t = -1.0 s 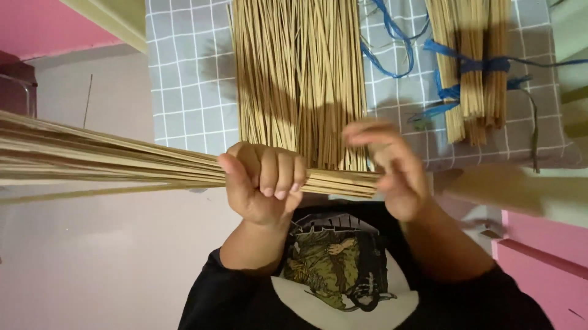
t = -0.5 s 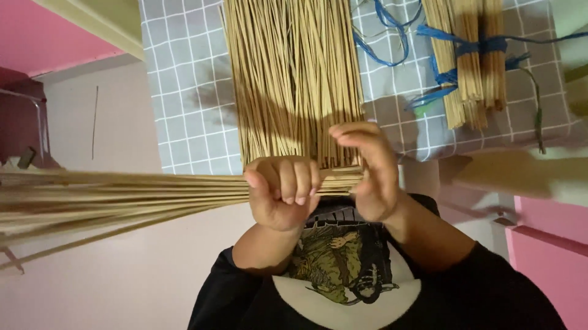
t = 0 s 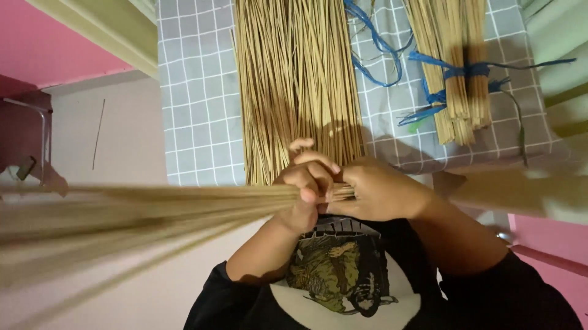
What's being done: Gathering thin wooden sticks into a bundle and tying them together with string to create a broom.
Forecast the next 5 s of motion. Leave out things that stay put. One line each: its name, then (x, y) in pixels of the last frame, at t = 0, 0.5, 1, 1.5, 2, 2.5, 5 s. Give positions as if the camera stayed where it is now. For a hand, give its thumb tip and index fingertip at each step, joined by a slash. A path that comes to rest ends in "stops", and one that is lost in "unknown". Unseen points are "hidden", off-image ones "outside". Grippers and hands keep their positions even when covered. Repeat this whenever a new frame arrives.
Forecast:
untied bundle of thin wooden sticks: (165, 213) (178, 22) outside (124, 99) (177, 132) (180, 137) (209, 135)
left hand: (304, 191)/(319, 197) (363, 155)/(346, 131) (506, 108)/(453, 124) (297, 112)/(299, 146) (325, 138)/(344, 115) (293, 119)/(289, 121) (297, 109)/(287, 108)
right hand: (329, 206)/(337, 194) (334, 164)/(329, 153) (363, 119)/(386, 133) (353, 141)/(358, 144) (356, 129)/(352, 133) (334, 85)/(336, 79) unknown

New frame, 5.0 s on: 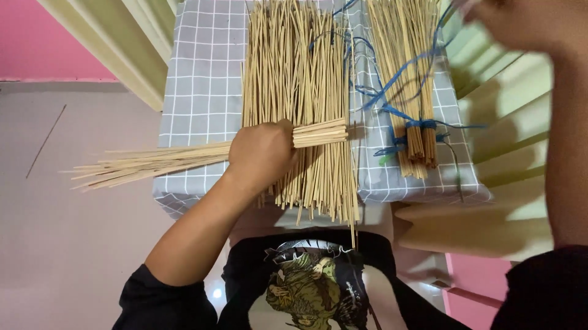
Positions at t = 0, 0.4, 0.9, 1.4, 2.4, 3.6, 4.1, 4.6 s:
untied bundle of thin wooden sticks: (211, 154) (203, 198) (189, 222) (193, 225) (194, 227) (202, 223) (203, 220) (200, 210)
single thin wooden stick: hidden hidden (361, 156) (367, 167) (335, 112) (308, 80) stops
left hand: (290, 144)/(281, 142) (254, 178)/(246, 175) (225, 204)/(220, 204) (233, 206)/(225, 213) (232, 206)/(226, 215) (239, 202)/(233, 214) (243, 204)/(238, 205) (245, 197)/(239, 193)

